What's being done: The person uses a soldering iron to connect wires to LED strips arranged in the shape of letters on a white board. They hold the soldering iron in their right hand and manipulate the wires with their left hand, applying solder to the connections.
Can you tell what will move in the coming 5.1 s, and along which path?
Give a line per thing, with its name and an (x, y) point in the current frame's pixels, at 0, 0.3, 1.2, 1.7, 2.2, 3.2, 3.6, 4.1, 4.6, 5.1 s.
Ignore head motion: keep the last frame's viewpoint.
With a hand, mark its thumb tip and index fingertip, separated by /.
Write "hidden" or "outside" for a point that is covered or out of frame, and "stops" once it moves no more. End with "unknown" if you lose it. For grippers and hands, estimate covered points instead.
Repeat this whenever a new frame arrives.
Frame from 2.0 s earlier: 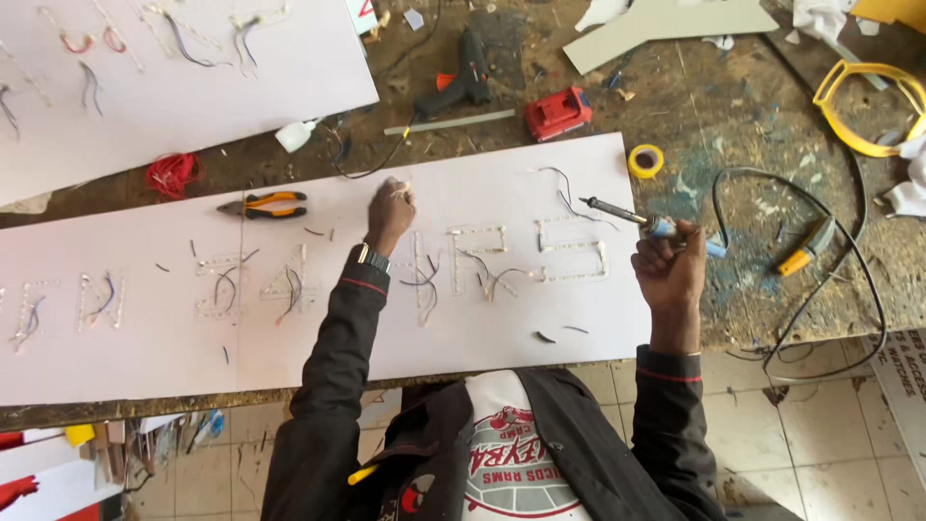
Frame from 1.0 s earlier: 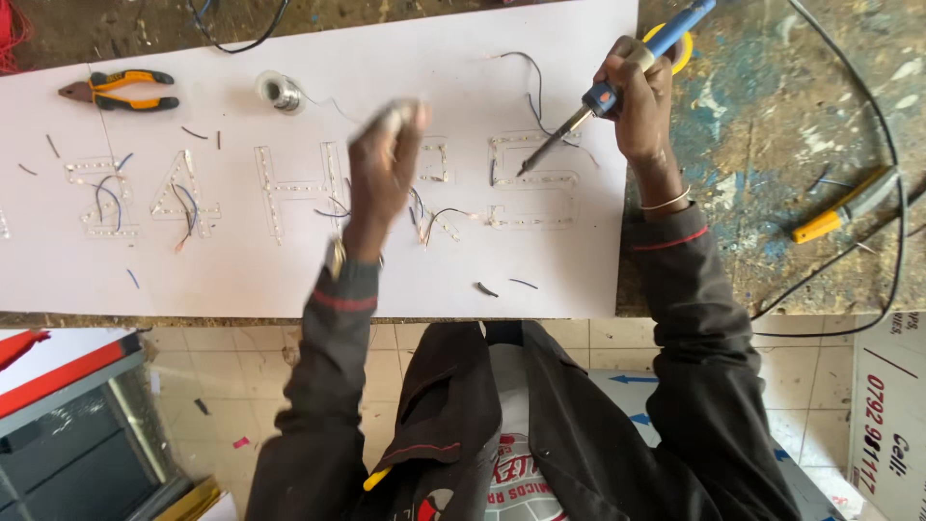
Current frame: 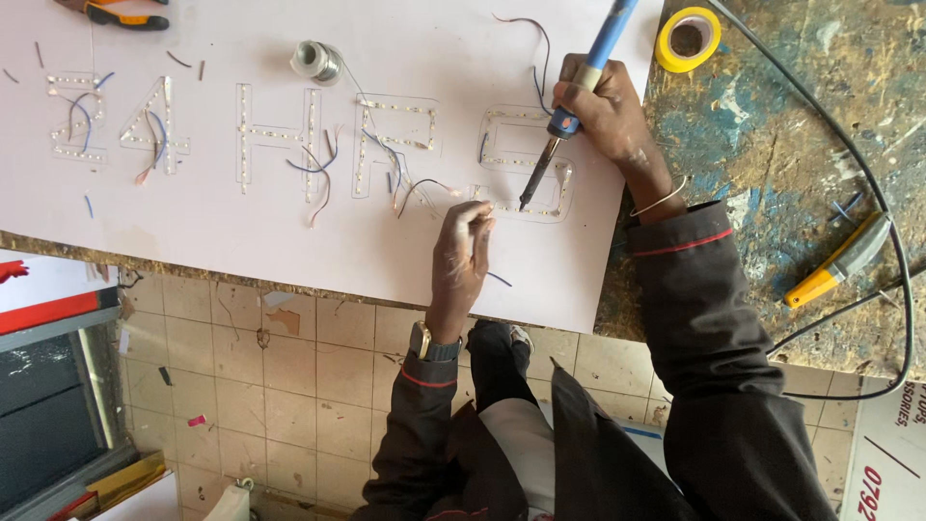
blue soldering iron: (570, 110) (568, 108) (570, 108) (570, 104) (570, 108) (631, 179) (636, 200) stops
left hand: (489, 225)/(491, 209) (504, 234)/(496, 214) (510, 223)/(508, 220) (509, 223)/(506, 219) (509, 219)/(505, 216) (503, 216)/(501, 213) (503, 209)/(503, 206) stops
right hand: (555, 88)/(570, 104) (555, 84)/(562, 103) (543, 94)/(554, 109) (550, 89)/(571, 102) (553, 88)/(565, 108) (655, 147)/(641, 159) (657, 178)/(640, 195) (660, 178)/(640, 193) (656, 177)/(637, 196) (654, 171)/(636, 189)

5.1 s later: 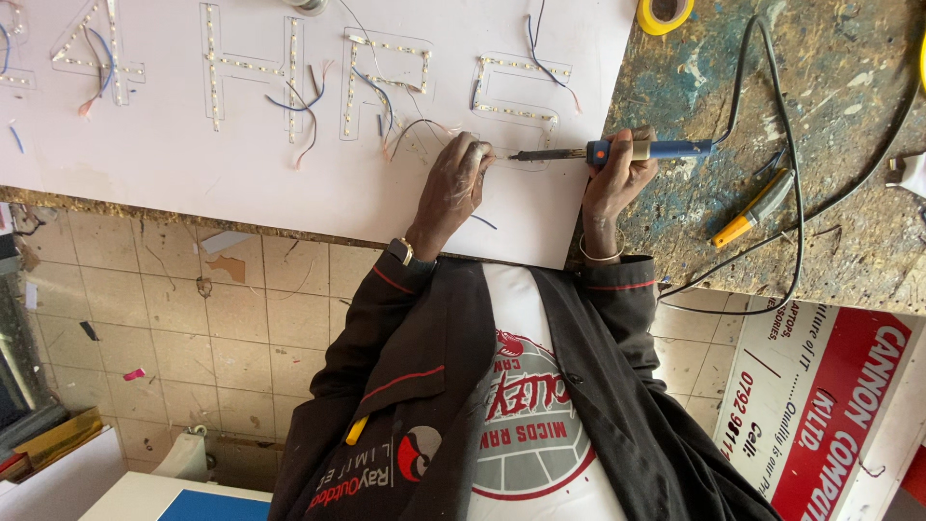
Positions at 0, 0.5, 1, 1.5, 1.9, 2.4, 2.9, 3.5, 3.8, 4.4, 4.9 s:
blue soldering iron: (608, 151) (606, 153) (609, 154) (608, 153) (607, 154) (609, 155) (610, 151) (607, 155) (604, 159) (644, 150) (619, 168)
right hand: (630, 129)/(611, 144) (629, 132)/(610, 145) (632, 133)/(613, 144) (631, 131)/(610, 145) (628, 133)/(609, 146) (632, 134)/(613, 146) (635, 129)/(617, 144) (631, 132)/(610, 146) (632, 139)/(612, 151) (682, 140)/(657, 134) (632, 147)/(622, 155)

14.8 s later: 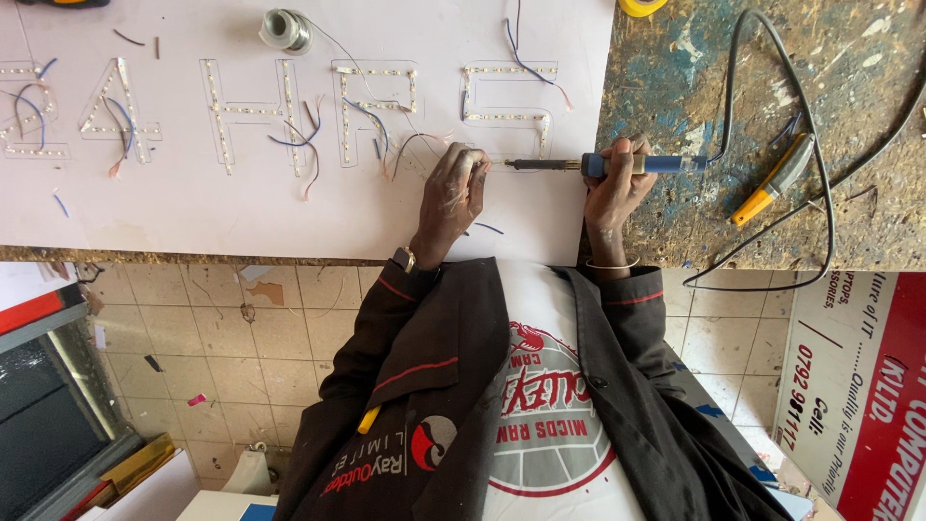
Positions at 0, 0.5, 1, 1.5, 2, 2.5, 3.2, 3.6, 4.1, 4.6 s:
blue soldering iron: (603, 165) (607, 166) (606, 164) (604, 164) (607, 165) (603, 163) (605, 164) (622, 156) (612, 171) (604, 168)
right hand: (630, 142)/(610, 158) (638, 140)/(620, 158) (635, 140)/(616, 157) (633, 139)/(612, 157) (639, 141)/(619, 157) (633, 140)/(613, 157) (634, 141)/(615, 159) (652, 145)/(636, 141) (630, 154)/(624, 156) (621, 155)/(617, 159)

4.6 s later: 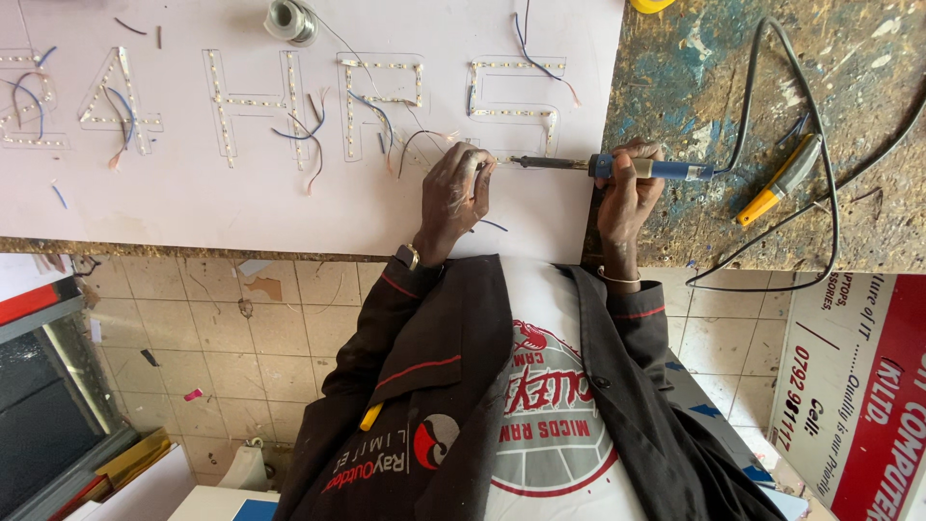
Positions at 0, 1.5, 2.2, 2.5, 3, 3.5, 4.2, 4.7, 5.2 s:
blue soldering iron: (609, 166) (610, 164) (609, 167) (612, 165) (614, 165) (609, 164) (611, 163) (616, 163) (633, 144)
strand of solder wire: (383, 87) (386, 85) (386, 86) (387, 85) (386, 85) (385, 84) (386, 84) (384, 85) (337, 86)
left hand: (493, 162)/(493, 163) (494, 159)/(493, 161) (493, 158)/(492, 159) (494, 160)/(493, 161) (492, 158)/(491, 157) (492, 156)/(492, 156) (495, 157)/(494, 156) (483, 157)/(485, 154) (389, 163)/(390, 156)
right hand: (626, 153)/(621, 158) (625, 151)/(621, 155) (623, 152)/(619, 157) (629, 152)/(625, 158) (631, 153)/(627, 157) (627, 151)/(621, 156) (630, 151)/(624, 155) (640, 152)/(630, 151) (659, 143)/(644, 132)

